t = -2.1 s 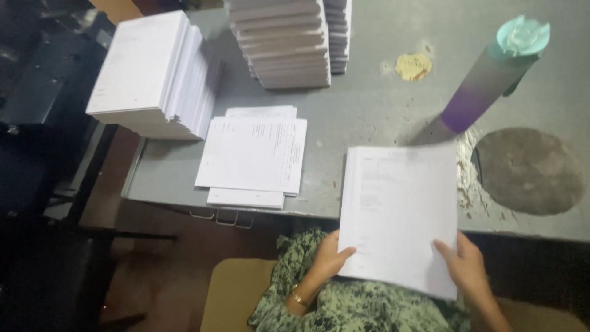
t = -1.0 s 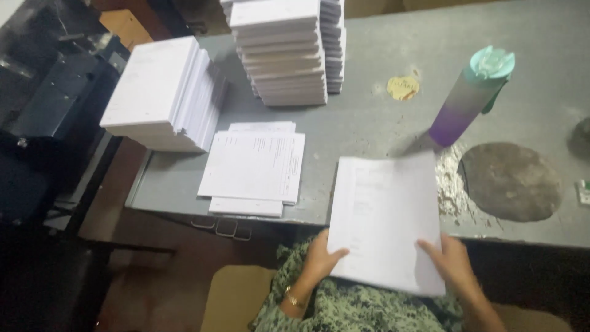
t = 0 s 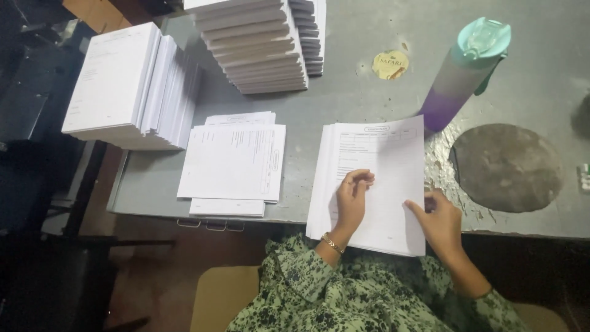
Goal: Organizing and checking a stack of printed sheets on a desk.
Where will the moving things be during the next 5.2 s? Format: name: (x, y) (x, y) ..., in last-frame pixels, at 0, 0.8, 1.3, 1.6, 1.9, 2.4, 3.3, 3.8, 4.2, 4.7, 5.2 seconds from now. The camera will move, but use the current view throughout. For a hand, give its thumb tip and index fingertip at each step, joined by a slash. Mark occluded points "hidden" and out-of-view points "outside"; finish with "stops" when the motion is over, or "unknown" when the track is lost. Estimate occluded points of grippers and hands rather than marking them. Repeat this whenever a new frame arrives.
bundle of white printed sheets: (371, 186) (363, 185) (364, 180) stops
left hand: (364, 180)/(368, 172) (364, 179)/(372, 177) (370, 178)/(379, 179) (360, 189)/(378, 177) (364, 188)/(378, 178) (365, 187)/(378, 178) (367, 191)/(374, 173) (361, 183)/(362, 161) (369, 189)/(375, 170) stops
right hand: (406, 204)/(421, 199) (406, 194)/(415, 173) (393, 209)/(392, 171) (364, 229)/(390, 174) (353, 230)/(386, 174) stops

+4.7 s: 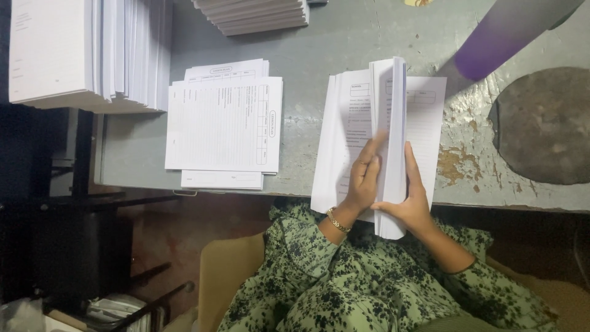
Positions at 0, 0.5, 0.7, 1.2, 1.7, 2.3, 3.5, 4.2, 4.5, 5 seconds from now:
left hand: (375, 156)/(385, 132) (383, 161)/(389, 135) (377, 157)/(390, 136) (383, 157)/(387, 131) (387, 162)/(389, 137) (387, 161)/(390, 137) (382, 158)/(391, 138) (388, 158)/(389, 131) (383, 158)/(389, 135) (391, 158)/(389, 131)

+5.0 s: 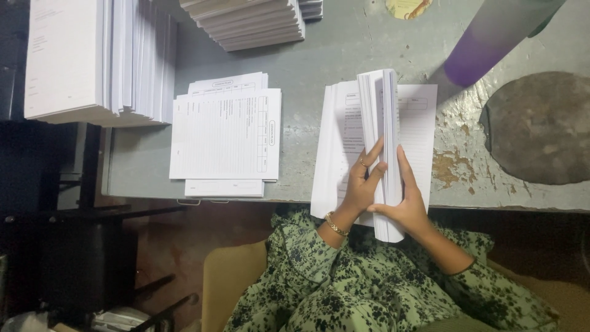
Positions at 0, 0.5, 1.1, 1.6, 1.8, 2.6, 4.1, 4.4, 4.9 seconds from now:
bundle of white printed sheets: (376, 153) (379, 156) (380, 153) (379, 151) (380, 152) (380, 152) (369, 167) stops
left hand: (385, 162)/(383, 137) (381, 156)/(365, 130) (372, 163)/(386, 136) (368, 160)/(387, 135) (369, 158)/(386, 135) (379, 159)/(385, 140) (386, 169)/(387, 141) (381, 168)/(384, 142) (382, 167)/(386, 142)
right hand: (364, 208)/(401, 145) (399, 173)/(443, 125) (364, 198)/(398, 139) (366, 198)/(398, 140) (366, 199)/(399, 141) (366, 200)/(397, 140) (369, 198)/(399, 146) (373, 193)/(401, 142) (375, 194)/(403, 141)

